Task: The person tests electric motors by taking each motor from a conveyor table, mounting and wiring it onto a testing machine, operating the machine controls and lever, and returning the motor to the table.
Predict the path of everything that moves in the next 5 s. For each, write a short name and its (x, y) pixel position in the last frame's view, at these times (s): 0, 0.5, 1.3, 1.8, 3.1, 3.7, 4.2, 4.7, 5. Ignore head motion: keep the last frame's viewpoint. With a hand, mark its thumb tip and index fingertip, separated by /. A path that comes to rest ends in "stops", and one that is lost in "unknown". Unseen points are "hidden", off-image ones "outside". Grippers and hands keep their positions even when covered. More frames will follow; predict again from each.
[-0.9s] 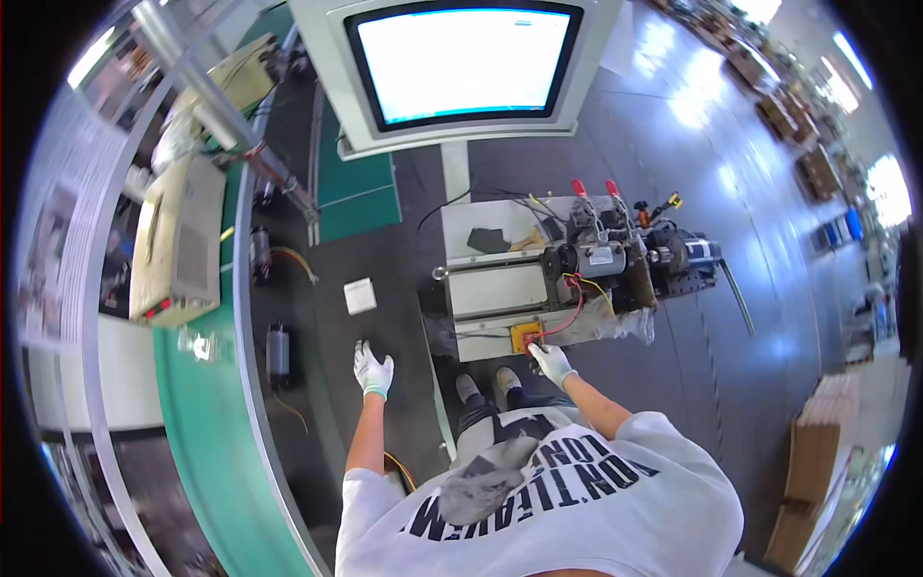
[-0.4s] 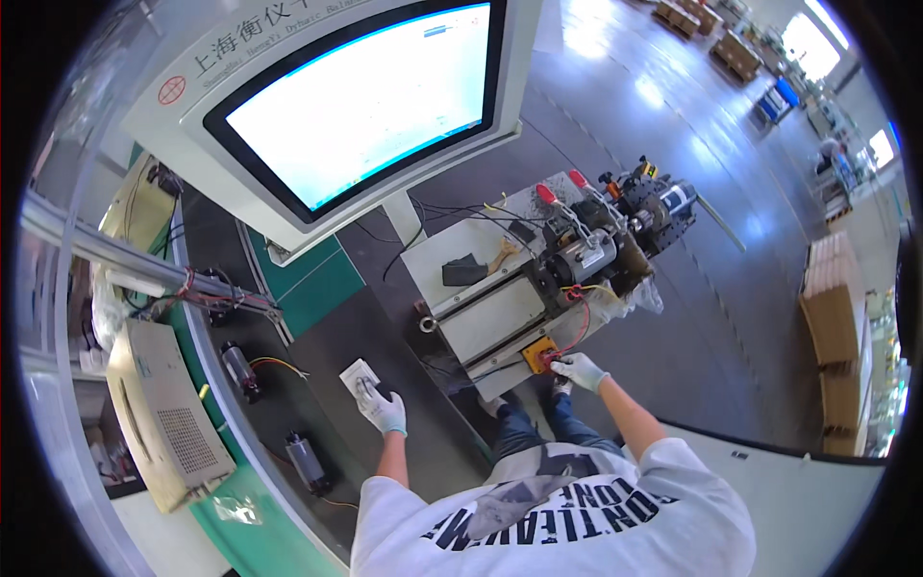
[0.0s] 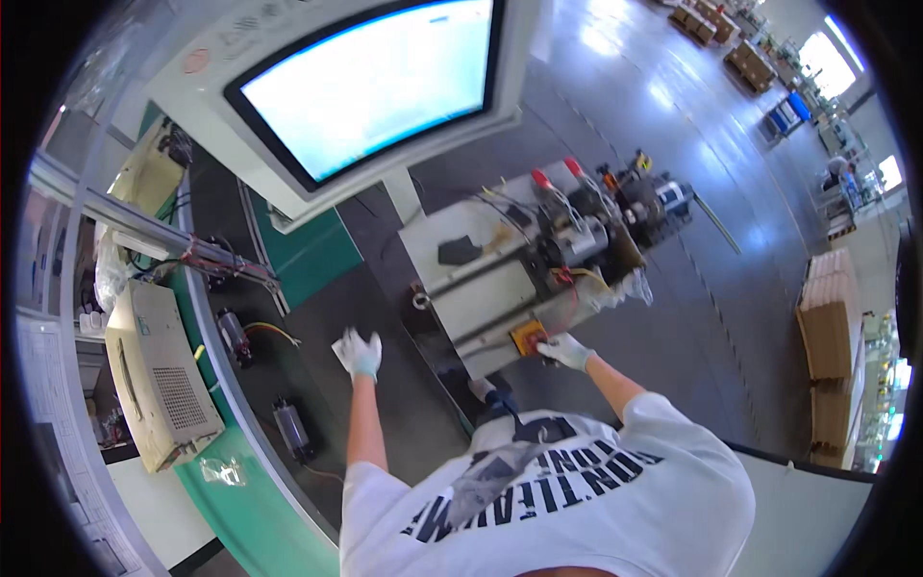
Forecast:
silver electric motor with red and yellow wires: hidden hidden hidden hidden hidden (531, 574) outside (534, 574) (504, 551)
long metal lever handle: (717, 221) (717, 221) (696, 212) (708, 228) hidden hidden hidden hidden hidden
left hand: (381, 326)/(358, 316) (518, 253)/(509, 244) (450, 281)/(455, 290) (473, 262)/(477, 265) (443, 418)/(425, 417) (594, 531)/(592, 528) (533, 569)/outside (533, 562)/(542, 571) (497, 543)/(510, 551)
right hand: (541, 344)/(544, 351) (612, 346)/(611, 352) (710, 240)/(714, 246) (709, 267)/(713, 277) (633, 355)/(630, 348) (519, 393)/(517, 379) (481, 489)/(465, 478) (537, 422)/(536, 405) (543, 409)/(549, 400)

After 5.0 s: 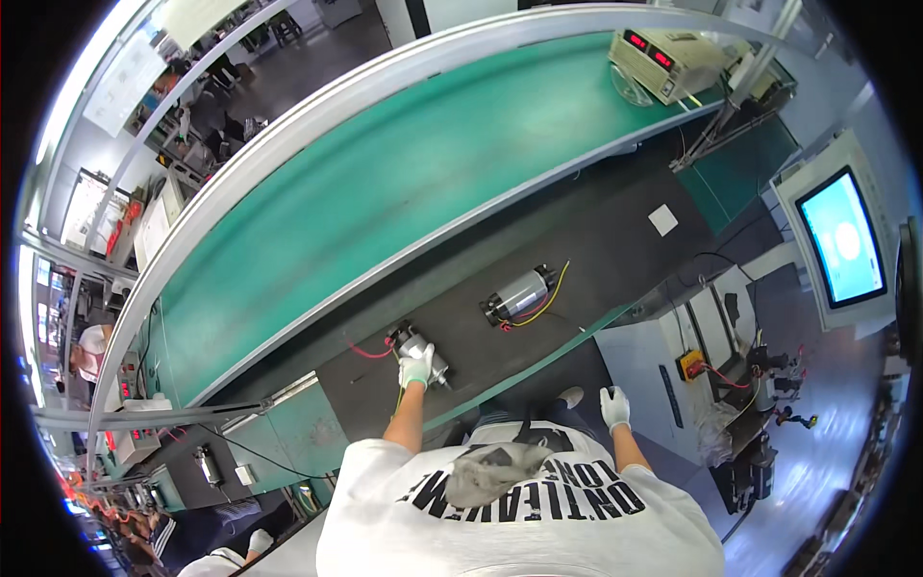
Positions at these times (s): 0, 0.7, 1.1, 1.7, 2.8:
silver electric motor with red and yellow wires: (418, 353) (467, 318) hidden hidden hidden
left hand: (431, 346)/(404, 361) (573, 283)/(554, 265) (639, 255)/(637, 236) (684, 312)/(684, 304) (714, 283)/(709, 285)
right hand: (604, 387)/(607, 393) (672, 371)/(663, 370) (673, 374)/(663, 380) (669, 377)/(656, 389) (709, 541)/(707, 547)

